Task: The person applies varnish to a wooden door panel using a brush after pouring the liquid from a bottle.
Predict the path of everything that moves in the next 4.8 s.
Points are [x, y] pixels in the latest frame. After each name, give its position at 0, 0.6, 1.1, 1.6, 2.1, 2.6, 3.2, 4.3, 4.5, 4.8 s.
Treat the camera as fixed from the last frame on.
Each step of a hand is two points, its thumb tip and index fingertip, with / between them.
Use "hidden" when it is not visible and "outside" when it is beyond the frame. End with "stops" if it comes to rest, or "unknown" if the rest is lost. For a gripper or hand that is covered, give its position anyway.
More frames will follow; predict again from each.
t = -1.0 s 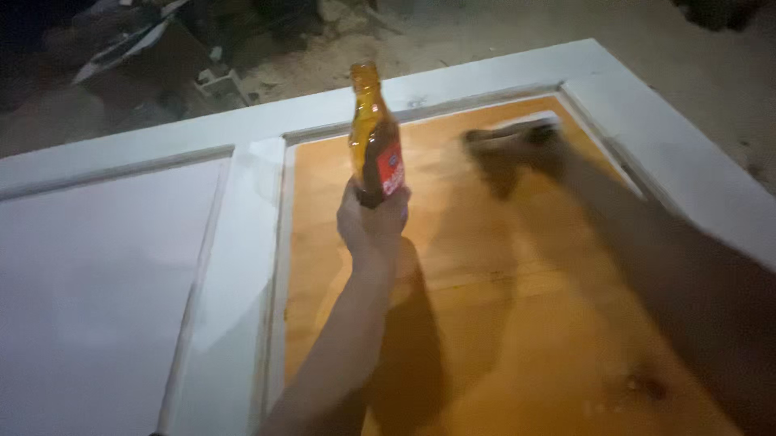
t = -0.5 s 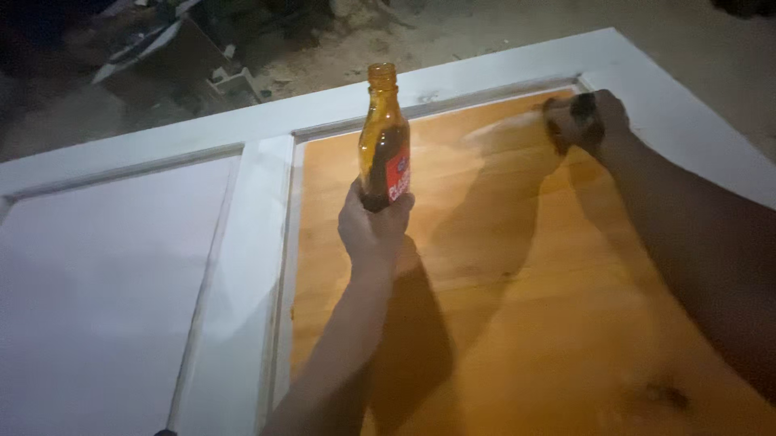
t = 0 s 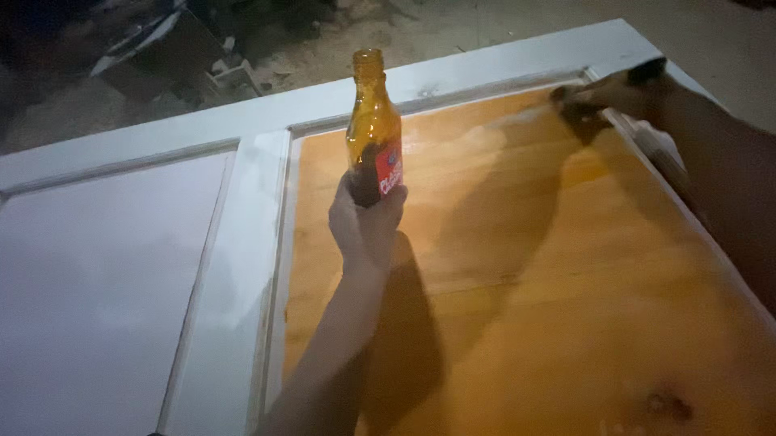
amber varnish bottle with red label: [375, 136] [357, 157] [367, 161] [364, 174] [348, 245] [328, 328] [374, 332] [436, 259] [427, 258] [408, 256]
paintbrush with yellow and black handle: [603, 90] [541, 100] [477, 128] [503, 111] [606, 162] [551, 334] outside [601, 200] [535, 186] [577, 153]
left hand: [396, 188]/[379, 177] [382, 205]/[357, 185] [390, 210]/[363, 183] [389, 223]/[360, 197] [368, 308]/[341, 274] [324, 400]/[293, 336] [313, 372]/[328, 313] [456, 311]/[436, 280] [450, 302]/[430, 273] [434, 306]/[409, 272]
right hand: [559, 102]/[570, 105] [509, 126]/[519, 122] [477, 134]/[483, 128] [504, 125]/[515, 122] [573, 168]/[576, 166] [577, 315]/[525, 303] outside/[551, 362] [578, 213]/[576, 179] [549, 193]/[551, 167] [579, 168]/[571, 143]

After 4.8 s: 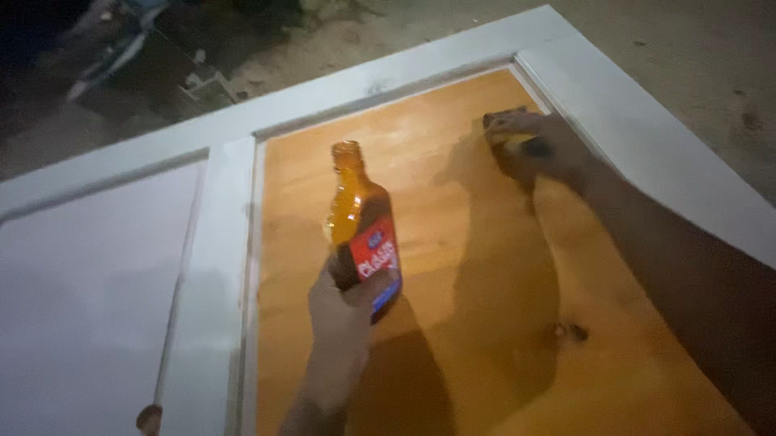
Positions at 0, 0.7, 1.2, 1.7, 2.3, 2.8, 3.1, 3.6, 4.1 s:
amber varnish bottle with red label: [364, 233] [247, 296] [110, 382] [59, 388] [105, 375] [57, 421] [57, 421] [57, 421] [60, 408]
paintbrush with yellow and black handle: [514, 137] [406, 260] [236, 399] outside [258, 341] outside outside outside outside
small round bottle cap: [149, 419] [149, 419] [149, 419] [149, 419] [149, 419] [149, 419] [191, 411] outside outside
left hand: [389, 275]/[368, 248] [244, 358]/[215, 303] [71, 429]/[77, 374] outside/[86, 408] [144, 417]/[117, 388] outside outside/[210, 433] outside outside/[81, 403]
right hand: [516, 150]/[508, 129] [411, 255]/[387, 234] [211, 419]/[229, 373] outside [242, 349]/[233, 333] outside outside/[211, 412] outside outside

